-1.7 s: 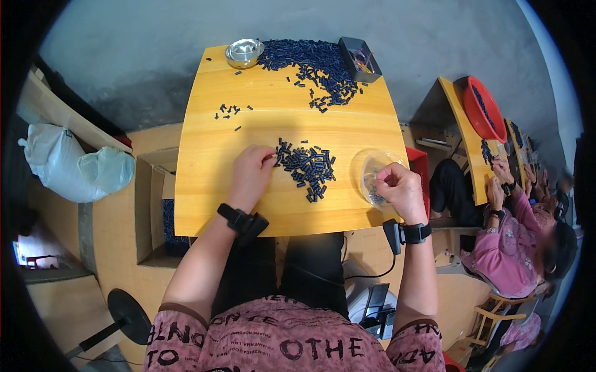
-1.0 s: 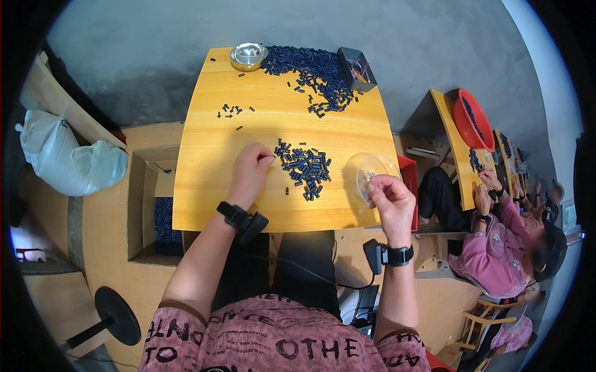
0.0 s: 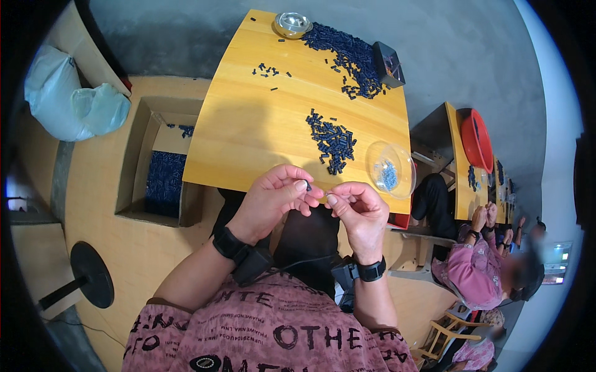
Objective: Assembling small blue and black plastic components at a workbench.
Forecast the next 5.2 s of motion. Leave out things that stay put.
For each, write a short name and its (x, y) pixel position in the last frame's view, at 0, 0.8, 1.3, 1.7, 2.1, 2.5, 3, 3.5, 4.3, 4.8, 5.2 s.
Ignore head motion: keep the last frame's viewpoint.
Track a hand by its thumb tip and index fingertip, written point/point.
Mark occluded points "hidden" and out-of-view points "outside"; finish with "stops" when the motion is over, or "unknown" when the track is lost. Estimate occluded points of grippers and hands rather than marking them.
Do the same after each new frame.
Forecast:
dark plastic tube piece: (308, 186) (305, 194) (303, 197) (301, 200) (295, 183) (290, 182) (296, 184) (304, 195) (304, 209) (304, 191) (299, 156)
tiny light blue insert: (326, 194) (306, 199) (305, 201) hidden hidden hidden hidden hidden hidden hidden hidden
dark plastic plug piece: hidden hidden hidden hidden hidden (322, 159) (304, 194) (310, 203) (307, 216) (307, 196) (299, 162)
left hand: (304, 182)/(313, 178) (299, 192)/(303, 186) (295, 193)/(301, 189) (294, 196)/(297, 194) (288, 181)/(291, 178) (281, 179)/(285, 171) (285, 182)/(288, 175) (297, 197)/(295, 189) (299, 212)/(294, 206) (297, 191)/(301, 182) (297, 157)/(297, 152)
right hand: (330, 199)/(334, 189) (315, 202)/(319, 201) (309, 208)/(311, 199) (310, 207)/(310, 201) (314, 183)/(316, 180) (325, 164)/(328, 162) (308, 199)/(314, 194) (314, 208)/(320, 207) (311, 220)/(318, 219) (309, 203)/(317, 198) (303, 164)/(309, 165)

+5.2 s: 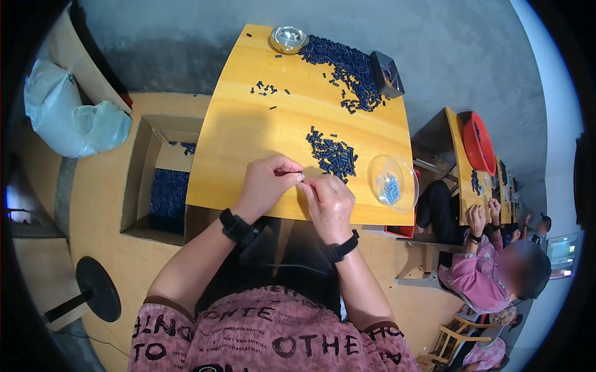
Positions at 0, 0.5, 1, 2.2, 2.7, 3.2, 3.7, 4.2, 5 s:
dark plastic tube piece: (301, 176) (297, 166) hidden (158, 168) hidden hidden hidden hidden hidden
dark plastic tube piece: hidden hidden hidden hidden hidden hidden hidden (302, 148) (302, 213)
left hand: (299, 176)/(299, 171) (295, 167)/(295, 159) (298, 170)/(298, 167) (166, 167)/(166, 153) (298, 156)/(300, 148) (300, 141)/(300, 135) (295, 140)/(298, 135) (299, 151)/(300, 147) (299, 216)/(301, 208)
right hand: (305, 184)/(311, 184) (305, 167)/(308, 167) (298, 169)/(300, 174) (345, 184)/(343, 179) (388, 191)/(388, 187) (395, 189)/(394, 185) (375, 184)/(377, 185) (396, 187)/(398, 185) (322, 226)/(324, 218)

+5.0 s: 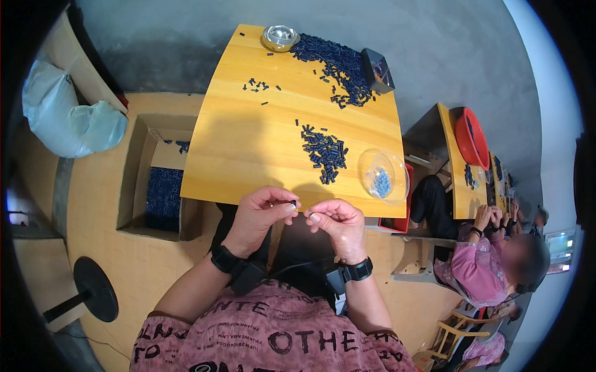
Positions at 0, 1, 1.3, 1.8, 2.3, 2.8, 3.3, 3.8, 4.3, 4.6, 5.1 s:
dark plastic tube piece: (293, 203) (300, 223) (301, 227) (297, 223) (293, 221) (265, 194) (269, 191) (267, 188) (268, 189) (267, 189) (299, 213)
tiny light blue insert: (305, 213) (304, 225) hidden hidden hidden hidden hidden hidden hidden hidden hidden
left hand: (290, 206)/(293, 198) (295, 226)/(298, 210) (296, 225)/(299, 216) (291, 225)/(291, 221) (289, 220)/(289, 220) (256, 191)/(257, 188) (261, 189)/(263, 182) (260, 187)/(262, 180) (261, 188)/(262, 180) (261, 188)/(262, 181) (291, 209)/(294, 202)
right hand: (314, 216)/(315, 208) (307, 228)/(310, 221) (305, 230)/(307, 221) (303, 227)/(300, 220) (300, 220)/(297, 217) (312, 158)/(311, 151) (311, 158)/(311, 155) (297, 153)/(297, 143) (295, 146)/(296, 141) (298, 160)/(297, 155) (311, 217)/(319, 206)

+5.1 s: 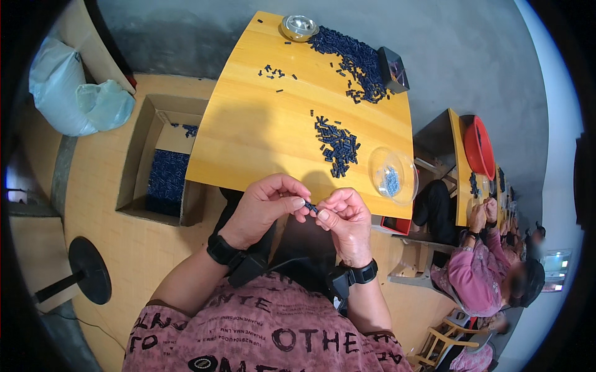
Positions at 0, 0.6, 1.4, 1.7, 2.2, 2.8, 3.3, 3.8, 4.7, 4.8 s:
dark plastic tube piece: (308, 206) (312, 215) (312, 215) (309, 208) (309, 202) (310, 200) (309, 194) (305, 163) hidden hidden
dark plastic plug piece: (316, 210) (316, 220) (313, 214) (313, 212) (310, 208) (311, 207) (309, 201) (306, 170) hidden hidden
left hand: (301, 201)/(305, 194) (305, 210)/(311, 208) (307, 218)/(310, 210) (304, 209)/(306, 199) (301, 202)/(307, 194) (303, 199)/(306, 194) (304, 195)/(303, 191) (302, 167)/(301, 161) (301, 156)/(304, 146) (301, 157)/(303, 148)
right hand: (320, 211)/(329, 201) (323, 224)/(333, 226) (321, 216)/(330, 220) (315, 217)/(324, 208) (310, 212)/(319, 206) (311, 213)/(319, 207) (310, 204)/(317, 205) (308, 174)/(312, 174) (305, 157)/(308, 158) (303, 157)/(306, 160)

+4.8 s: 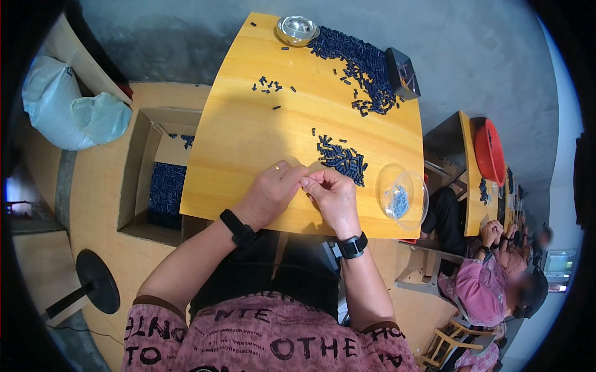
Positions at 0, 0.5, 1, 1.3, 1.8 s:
left hand: (301, 183)/(304, 174) (300, 186)/(299, 187) (298, 180)/(297, 177) (191, 174)/(192, 168) (186, 175)/(188, 163)
right hand: (304, 181)/(307, 183) (302, 184)/(307, 187) (302, 181)/(305, 187) (368, 193)/(366, 195) (395, 193)/(395, 189)

